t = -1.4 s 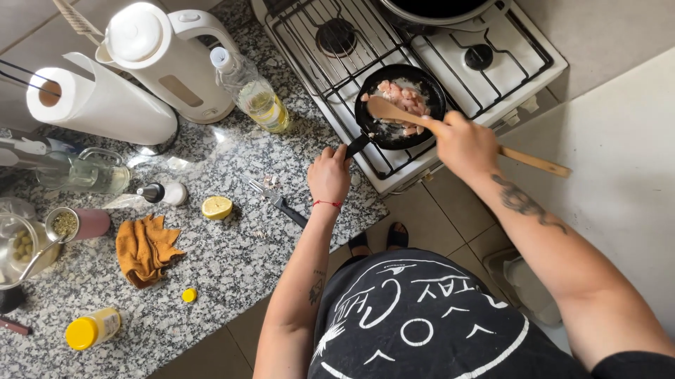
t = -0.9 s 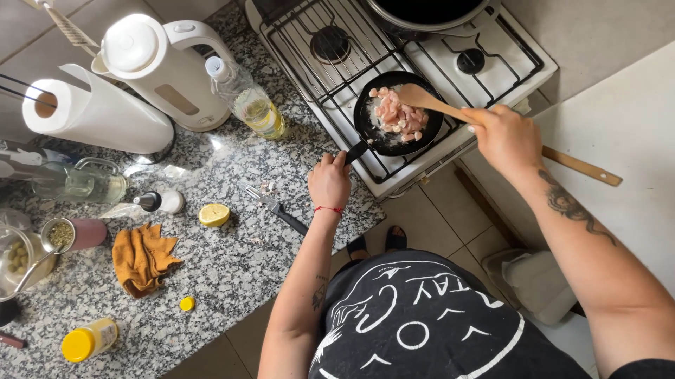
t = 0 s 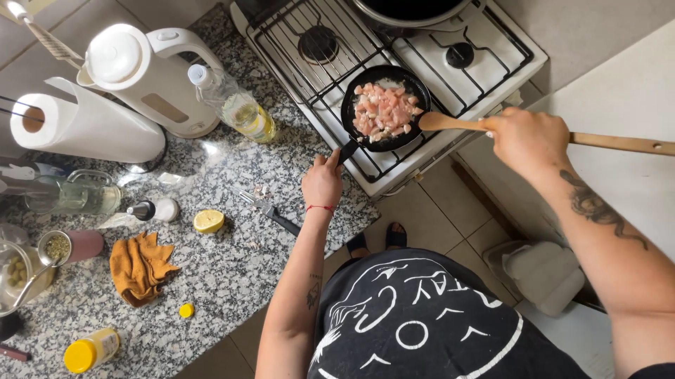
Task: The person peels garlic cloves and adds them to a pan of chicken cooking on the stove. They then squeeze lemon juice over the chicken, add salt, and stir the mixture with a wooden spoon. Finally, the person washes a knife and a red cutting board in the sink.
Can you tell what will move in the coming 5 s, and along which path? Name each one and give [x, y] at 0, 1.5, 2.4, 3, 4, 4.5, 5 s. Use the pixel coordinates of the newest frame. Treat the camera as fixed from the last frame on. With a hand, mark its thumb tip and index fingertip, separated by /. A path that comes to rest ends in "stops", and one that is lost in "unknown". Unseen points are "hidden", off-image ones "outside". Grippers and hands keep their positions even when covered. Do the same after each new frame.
long wooden spoon: [548, 135] [488, 148] [481, 142] [475, 148] [516, 116] [498, 128] [472, 115]
right hand: [499, 132]/[483, 127] [463, 132]/[450, 128] [459, 131]/[449, 125] [444, 140]/[429, 135] [480, 123]/[467, 124] [463, 121]/[451, 119] [434, 113]/[424, 111]

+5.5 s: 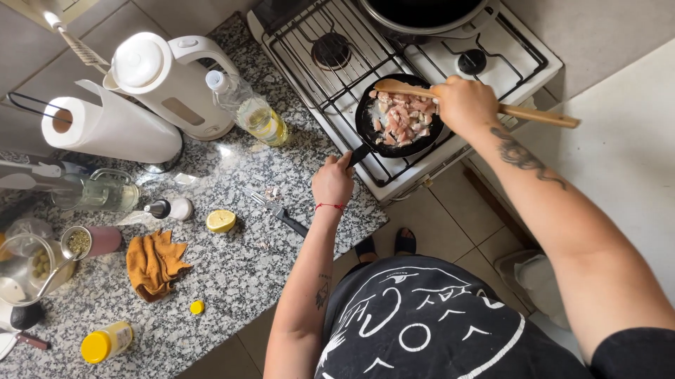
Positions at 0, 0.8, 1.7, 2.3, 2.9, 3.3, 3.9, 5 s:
long wooden spoon: [477, 104] [491, 156] [491, 128] [498, 153] [506, 149] [474, 140] [497, 138] [467, 129]
right hand: [438, 102]/[437, 100] [463, 141]/[454, 136] [455, 121]/[447, 120] [467, 142]/[462, 134] [462, 148]/[454, 146] [440, 138]/[433, 135] [465, 125]/[457, 123] [430, 126]/[421, 124]

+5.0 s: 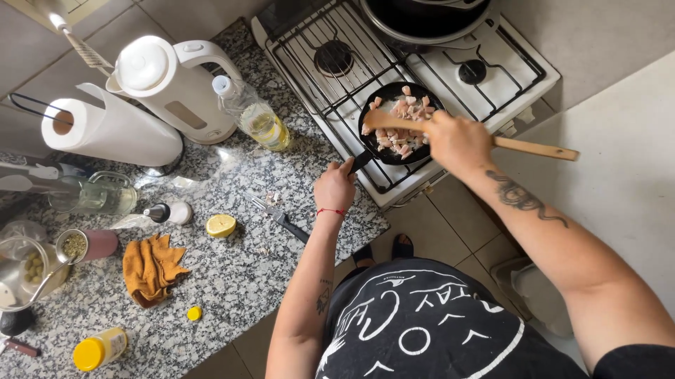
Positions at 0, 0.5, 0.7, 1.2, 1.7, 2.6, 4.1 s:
long wooden spoon: [470, 137] [470, 129] [505, 124] [508, 168] [500, 153] [515, 182] [533, 127]
left hand: [355, 174]/[353, 160] [354, 175]/[353, 160] [354, 173]/[353, 159] [356, 176]/[354, 160] [357, 176]/[355, 160] [357, 174]/[354, 159] [352, 180]/[338, 156]
right hand: [433, 133]/[425, 131] [438, 122]/[430, 123] [468, 114]/[461, 112] [470, 160]/[462, 153] [466, 141]/[458, 139] [474, 170]/[469, 167] [521, 125]/[513, 111]

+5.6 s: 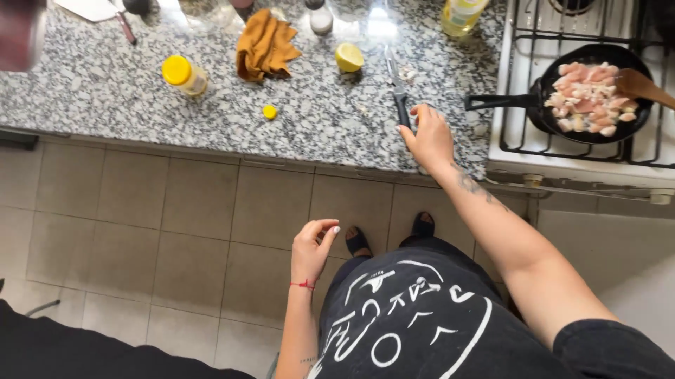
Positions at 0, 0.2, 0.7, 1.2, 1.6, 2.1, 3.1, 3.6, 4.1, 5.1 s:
small black-handled knife: [399, 93] [395, 85] [462, 141] [460, 113] stops
garlic peel scraps: [407, 74] [407, 74] [412, 70] [405, 116] [410, 150] hidden hidden hidden hidden hidden
left hand: [337, 229]/[339, 223] [324, 194]/[324, 184] [415, 47]/[420, 45] [410, 84]/[421, 96] [437, 120]/[432, 136] [486, 251]/[469, 247] [520, 335]/[524, 332] [444, 289]/[455, 293] outside [186, 228]/[178, 220]
right hand: [401, 128]/[411, 114] [394, 117]/[403, 103] [466, 161]/[472, 147] [435, 151]/[436, 150] [408, 174]/[385, 170] [455, 233]/[450, 230] outside/[530, 377] outside [461, 355]/[394, 315] [162, 136]/[153, 134]

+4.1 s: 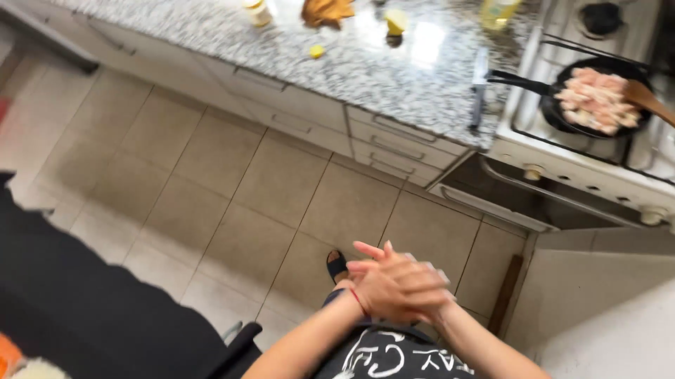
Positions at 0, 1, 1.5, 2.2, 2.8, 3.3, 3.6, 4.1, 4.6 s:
jar with yellow lid: [256, 11] [256, 11] [251, 2] [278, 0] [278, 0] [278, 0] [278, 0] hidden hidden
left hand: [422, 312]/[443, 296] [207, 139]/[202, 135] [169, 75]/[178, 101] outside outside outside outside outside outside
right hand: [428, 285]/[373, 249] [226, 25]/[220, 22] outside outside outside outside outside outside outside

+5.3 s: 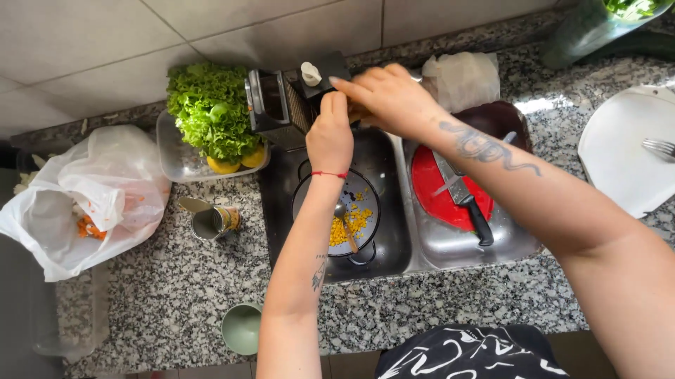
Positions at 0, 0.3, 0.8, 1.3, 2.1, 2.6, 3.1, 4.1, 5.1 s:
yellow sponge: [356, 107] [338, 89] [340, 112] [467, 171] [491, 170] [481, 148] [464, 168] [463, 202] [463, 202]
large black-handled chef's knife: [463, 197] [463, 197] [463, 197] [463, 197] [455, 190] [472, 194] [475, 195] [464, 164] [474, 182]
left hand: [341, 115]/[341, 103] [305, 85]/[305, 63] [315, 92]/[314, 66] [445, 179]/[460, 152] [488, 205]/[473, 211] [472, 227]/[468, 246] [481, 222]/[473, 237] [450, 185]/[451, 186] [442, 142]/[441, 154]
right hand: [364, 122]/[336, 82] [339, 82]/[346, 85] [344, 108]/[345, 114] [461, 160]/[460, 168] [488, 177]/[492, 160] [480, 141]/[483, 139] [457, 164]/[456, 169] [465, 174]/[473, 177] [486, 220]/[488, 211]

